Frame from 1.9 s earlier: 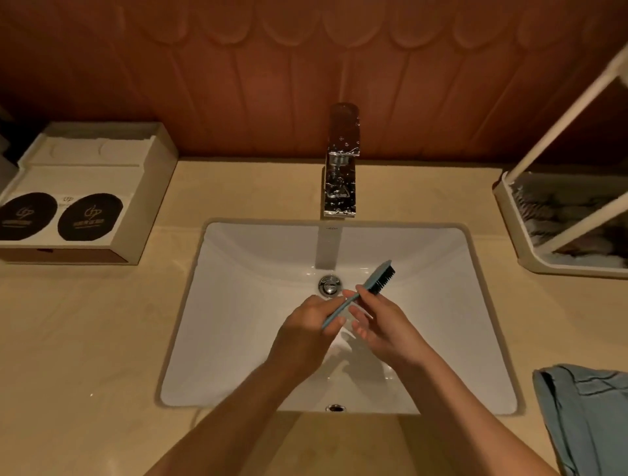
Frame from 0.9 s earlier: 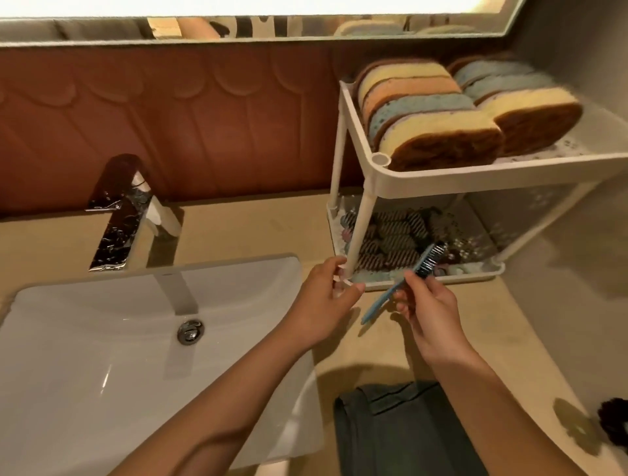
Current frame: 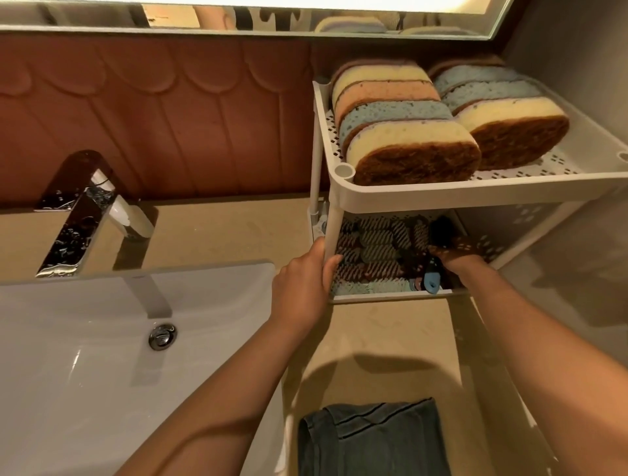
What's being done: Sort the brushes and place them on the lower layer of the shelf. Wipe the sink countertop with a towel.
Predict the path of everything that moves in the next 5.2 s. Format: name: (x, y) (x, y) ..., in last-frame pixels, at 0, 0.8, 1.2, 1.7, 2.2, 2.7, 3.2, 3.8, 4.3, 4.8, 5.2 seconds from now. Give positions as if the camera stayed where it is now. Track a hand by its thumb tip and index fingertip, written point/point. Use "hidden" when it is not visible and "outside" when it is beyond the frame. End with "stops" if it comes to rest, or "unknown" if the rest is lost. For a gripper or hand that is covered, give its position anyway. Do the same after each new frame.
blue-gray striped towel: (373, 447) (373, 447) outside outside (342, 389) (338, 367) (339, 370) (346, 453) outside outside outside
left hand: (340, 251)/(329, 243) (340, 275)/(328, 252) (337, 417)/(342, 395) outside/(335, 417) (321, 363)/(316, 316) (329, 341)/(324, 302) (332, 356)/(322, 314) (340, 461)/(325, 402) outside/(287, 457) outside/(218, 474) outside
right hand: (425, 243)/(442, 241) (411, 271)/(411, 264) (380, 418)/(383, 387) (368, 462)/(390, 419) (335, 367)/(355, 340) (347, 347)/(355, 324) (350, 357)/(358, 315) (358, 451)/(369, 395) outside/(339, 452) outside/(266, 471) outside

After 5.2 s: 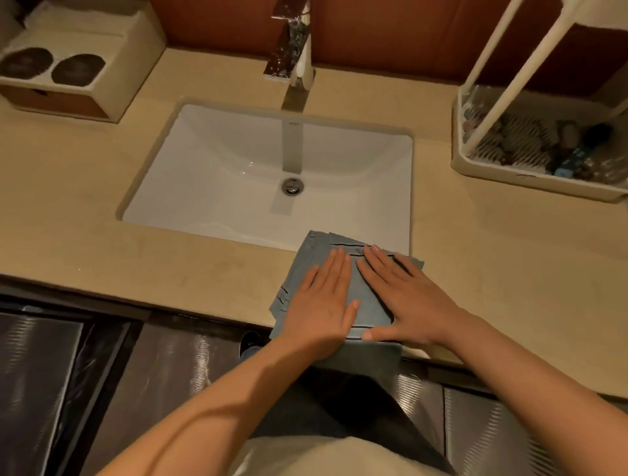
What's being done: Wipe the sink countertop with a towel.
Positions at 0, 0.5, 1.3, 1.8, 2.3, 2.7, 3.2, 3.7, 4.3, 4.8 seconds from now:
blue-gray striped towel: (349, 302) (230, 286) (90, 260) (39, 244) outside outside outside outside outside (39, 172)
left hand: (357, 295)/(347, 247) (228, 282)/(226, 240) (95, 258)/(94, 217) (41, 241)/(40, 201) outside outside outside outside outside (34, 144)/(43, 142)
right hand: (356, 334)/(361, 251) (232, 327)/(230, 259) (93, 287)/(78, 248) (41, 262)/(42, 232) outside/(1, 222) outside outside outside outside (45, 169)/(36, 148)

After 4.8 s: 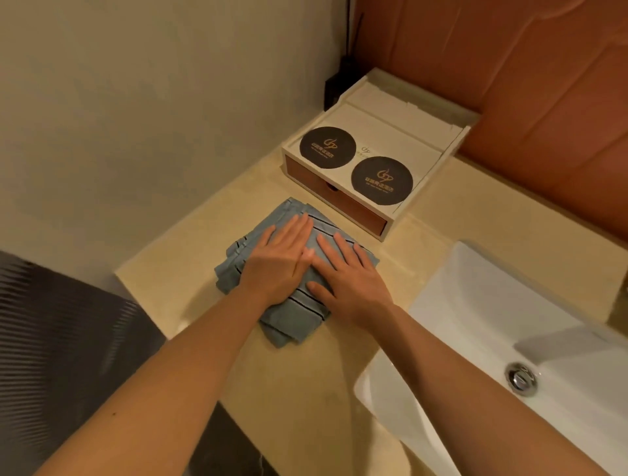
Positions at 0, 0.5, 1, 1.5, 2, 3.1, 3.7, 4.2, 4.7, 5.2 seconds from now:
blue-gray striped towel: (294, 271) (350, 378) (380, 344) (424, 297) (459, 253) (479, 215) (480, 214) (523, 242) (546, 273) (572, 302)
left hand: (307, 244)/(305, 228) (377, 351)/(360, 313) (417, 322)/(401, 283) (445, 278)/(425, 253) (476, 237)/(450, 220) (500, 186)/(491, 166) (506, 173)/(495, 165) (565, 200)/(545, 191) (583, 239)/(557, 221) (588, 301)/(572, 274)
right hand: (307, 279)/(304, 244) (398, 387)/(383, 343) (437, 331)/(437, 325) (502, 299)/(522, 270) (537, 250)/(550, 225) (525, 198)/(534, 182) (498, 196)/(522, 181) (541, 226)/(565, 208) (567, 256)/(594, 238) (592, 309)/(603, 287)

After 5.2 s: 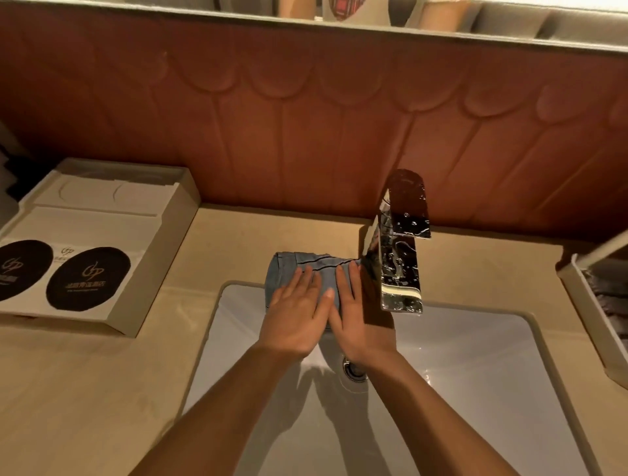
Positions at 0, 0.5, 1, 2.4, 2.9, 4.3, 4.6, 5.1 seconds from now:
blue-gray striped towel: (324, 292) (413, 310) (448, 298) (488, 283) (508, 297) outside outside outside
left hand: (327, 288)/(318, 266) (439, 331)/(409, 285) (458, 278)/(439, 250) (488, 261)/(474, 233) (493, 288)/(491, 281) outside outside/(562, 464) outside
right hand: (329, 294)/(342, 264) (442, 319)/(434, 277) (457, 276)/(462, 254) (502, 258)/(500, 235) (523, 279)/(536, 257) outside/(613, 403) outside outside

